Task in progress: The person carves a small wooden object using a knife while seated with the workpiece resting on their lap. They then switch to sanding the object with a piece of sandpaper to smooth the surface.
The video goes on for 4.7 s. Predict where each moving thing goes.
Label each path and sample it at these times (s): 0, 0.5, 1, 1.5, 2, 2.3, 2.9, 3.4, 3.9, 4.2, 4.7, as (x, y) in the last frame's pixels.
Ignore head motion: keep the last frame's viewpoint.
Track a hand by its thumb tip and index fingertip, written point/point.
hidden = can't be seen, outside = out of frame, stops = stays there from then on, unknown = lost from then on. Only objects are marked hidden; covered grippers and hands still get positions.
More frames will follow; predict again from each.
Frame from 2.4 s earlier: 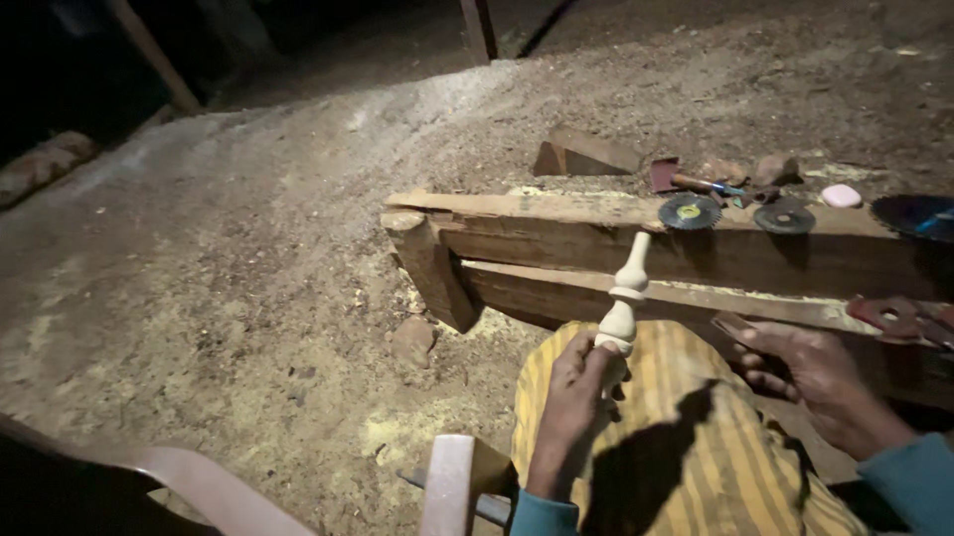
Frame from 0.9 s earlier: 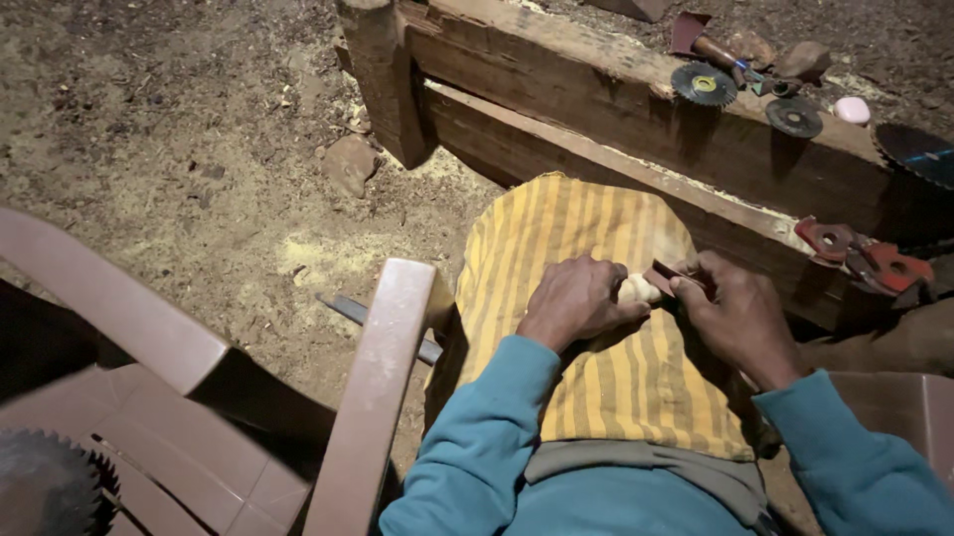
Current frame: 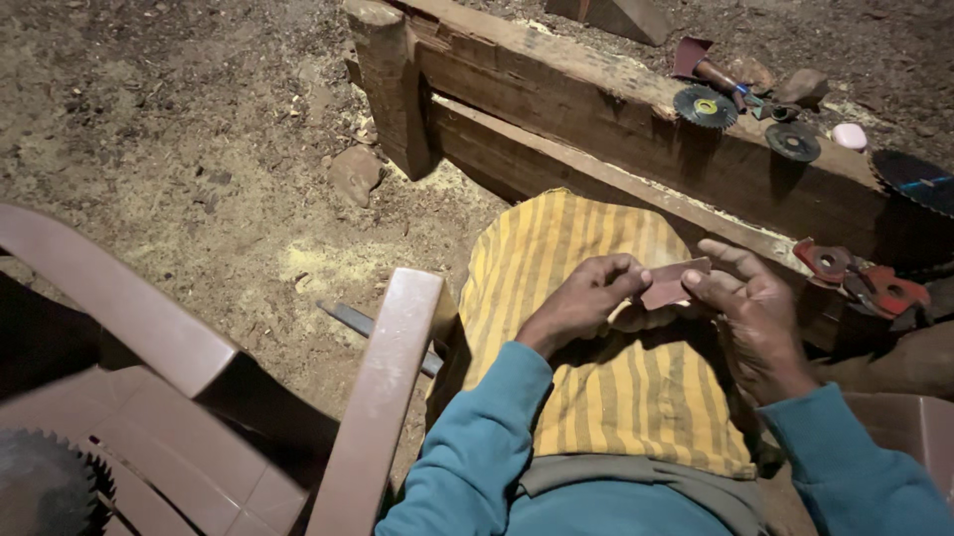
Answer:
reddish-brown sandpaper piece: (674, 283) (691, 305) (686, 278) (675, 289) (671, 289) (668, 291) (678, 293) (672, 283) (668, 286) (677, 295) (675, 286)
left hand: (646, 274)/(640, 297) (666, 313)/(658, 302) (647, 316)/(622, 307) (642, 327)/(624, 292) (646, 317)/(618, 297) (647, 326)/(621, 300) (645, 333)/(628, 301) (646, 325)/(640, 292) (649, 335)/(647, 290) (666, 332)/(634, 312) (662, 335)/(642, 312)
right hand: (691, 280)/(701, 248) (701, 263)/(689, 262) (680, 286)/(680, 280) (668, 296)/(686, 296) (668, 299)/(679, 288) (663, 298)/(674, 287) (671, 293)/(682, 282) (660, 290)/(675, 284) (660, 283)/(674, 282) (671, 298)/(683, 284) (668, 295)/(678, 291)

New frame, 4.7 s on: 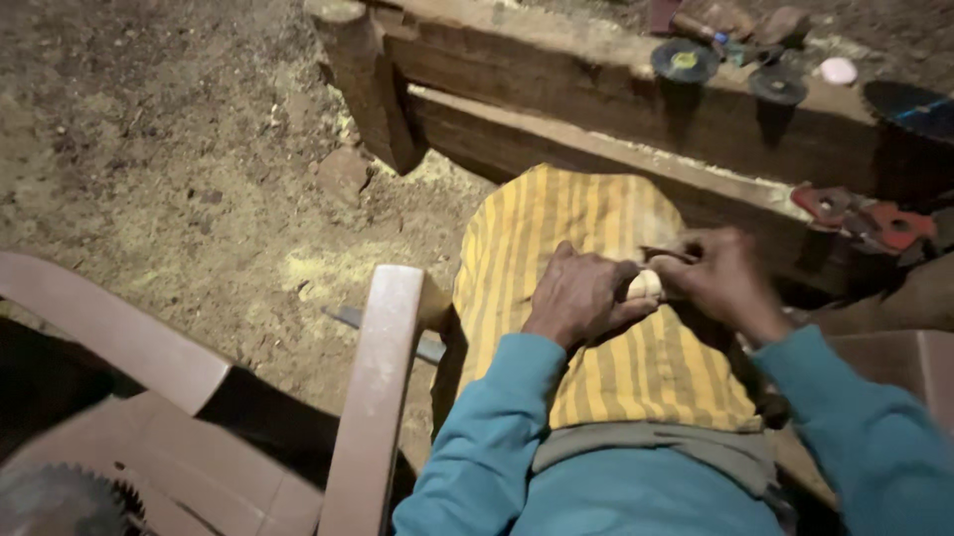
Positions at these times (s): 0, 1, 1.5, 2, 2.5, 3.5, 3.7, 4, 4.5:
pale turned wooden spindle: (639, 284) (644, 282) (647, 271) (645, 266) (647, 264) (649, 268) (650, 268) (639, 271) (640, 267)
reddish-brown sandpaper piece: (665, 256) (663, 346) (778, 286) (790, 283) (797, 277) (730, 321) (729, 303) (677, 253) (674, 248)
left hand: (653, 307)/(633, 286) (646, 305)/(621, 285) (647, 296)/(626, 271) (646, 292)/(622, 270) (651, 287)/(618, 274) (645, 289)/(624, 270) (645, 289)/(622, 273) (651, 287)/(618, 276) (650, 283)/(623, 271)
right hand: (658, 266)/(669, 261) (683, 386)/(664, 348) (801, 281)/(783, 287) (822, 278)/(809, 290) (827, 274)/(821, 284) (721, 330)/(743, 306) (727, 307)/(740, 301) (668, 258)/(682, 243) (663, 249)/(675, 248)

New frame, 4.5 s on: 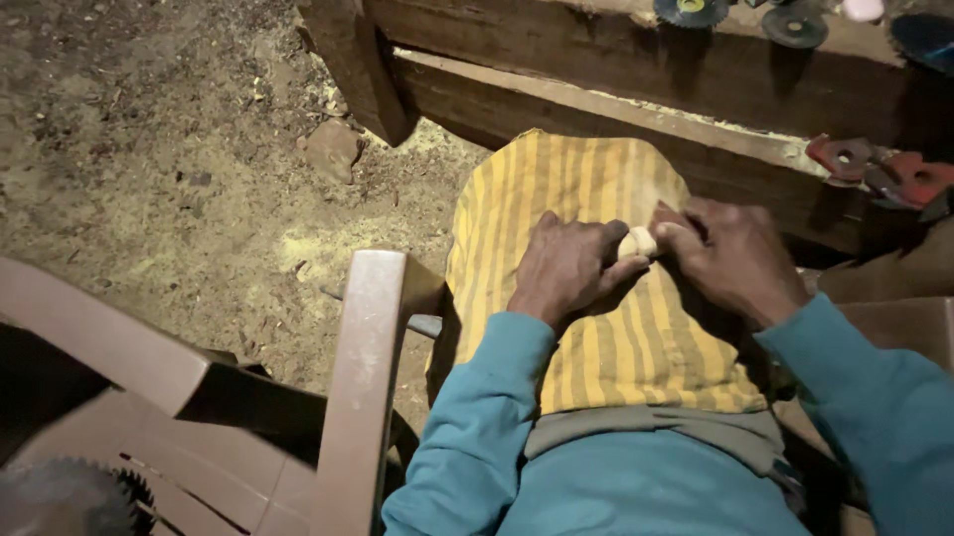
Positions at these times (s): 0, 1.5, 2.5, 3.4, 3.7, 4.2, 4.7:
right hand: (660, 224)/(673, 221) (651, 221)/(657, 211) (654, 226)/(661, 214) (649, 225)/(660, 216) (643, 222)/(653, 214) (657, 232)/(668, 220) (645, 230)/(656, 217)

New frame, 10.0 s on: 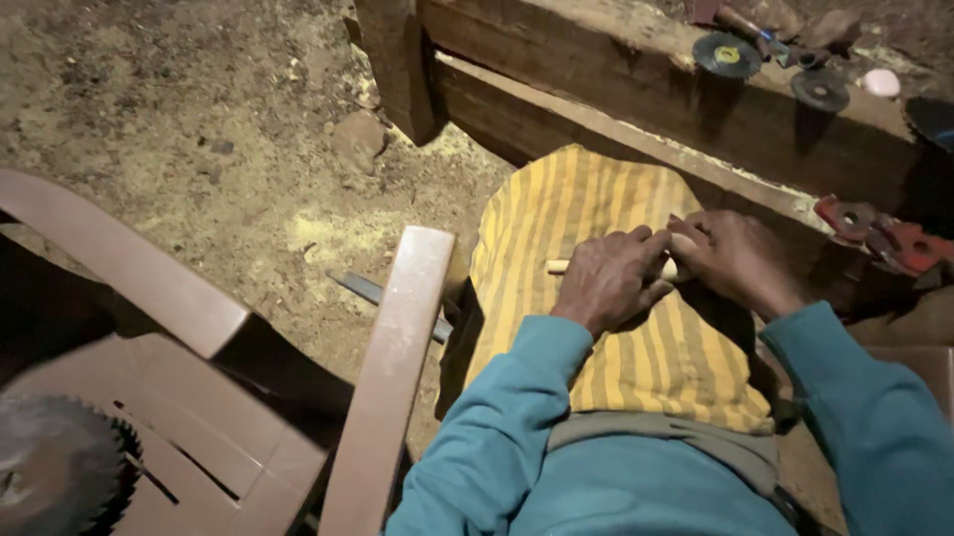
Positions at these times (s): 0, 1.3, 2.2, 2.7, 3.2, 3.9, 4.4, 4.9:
pale turned wooden spindle: (663, 266) (667, 268) (664, 269) (662, 269) (659, 270) (668, 271) (670, 275) (676, 228)
reddish-brown sandpaper piece: (683, 226) (703, 242) (687, 231) (697, 243) (688, 235) (690, 234) (681, 231) (813, 178)
left hand: (672, 287)/(667, 243) (674, 289)/(658, 259) (676, 288)/(663, 252) (673, 285)/(658, 253) (679, 286)/(643, 265) (678, 288)/(670, 250) (678, 296)/(672, 260) (667, 213)/(668, 227)
right hand: (670, 233)/(679, 232) (688, 257)/(697, 253) (677, 246)/(683, 240) (682, 257)/(692, 253) (674, 247)/(685, 243) (678, 245)/(678, 239) (669, 237)/(680, 242) (819, 168)/(790, 169)

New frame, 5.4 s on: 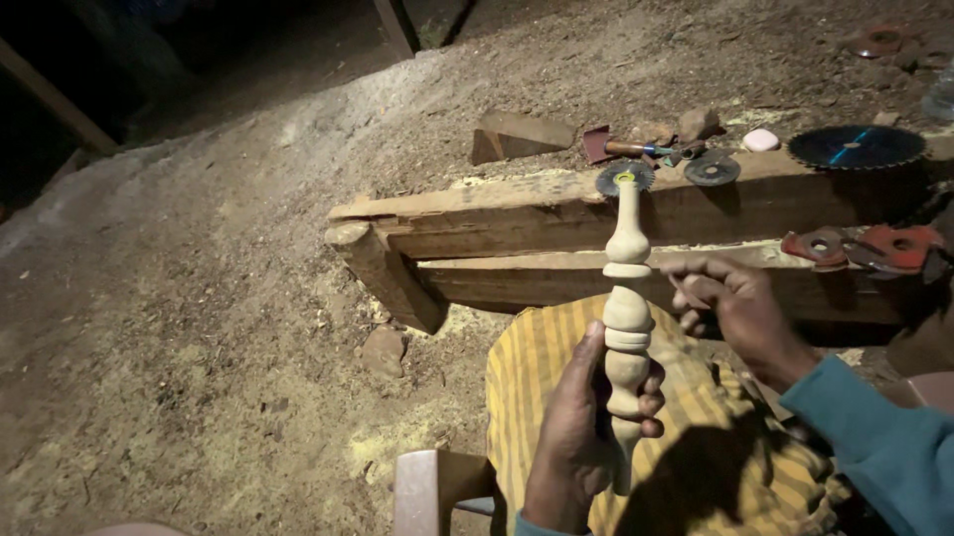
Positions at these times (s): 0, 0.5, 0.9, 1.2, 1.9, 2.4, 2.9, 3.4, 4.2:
pale turned wooden spindle: (626, 338) (631, 330) (631, 331) (634, 333) (632, 328) (628, 336) (625, 340) (598, 346) (614, 362)
reddish-brown sandpaper piece: (678, 277) (629, 286) (625, 287) (632, 286) (636, 281) (628, 281) (619, 289) (655, 290) (644, 348)
left hand: (588, 324)/(639, 338) (614, 342)/(632, 337) (633, 345)/(626, 332) (654, 356)/(621, 327) (643, 355)/(606, 330) (654, 360)/(618, 335) (655, 355)/(622, 339) (617, 354)/(593, 322) (612, 354)/(642, 382)
right hand: (688, 283)/(668, 271) (655, 327)/(648, 325) (659, 330)/(639, 324) (664, 332)/(631, 306) (663, 331)/(647, 331) (662, 327)/(637, 310) (654, 346)/(630, 316) (666, 309)/(649, 292) (643, 344)/(626, 329)

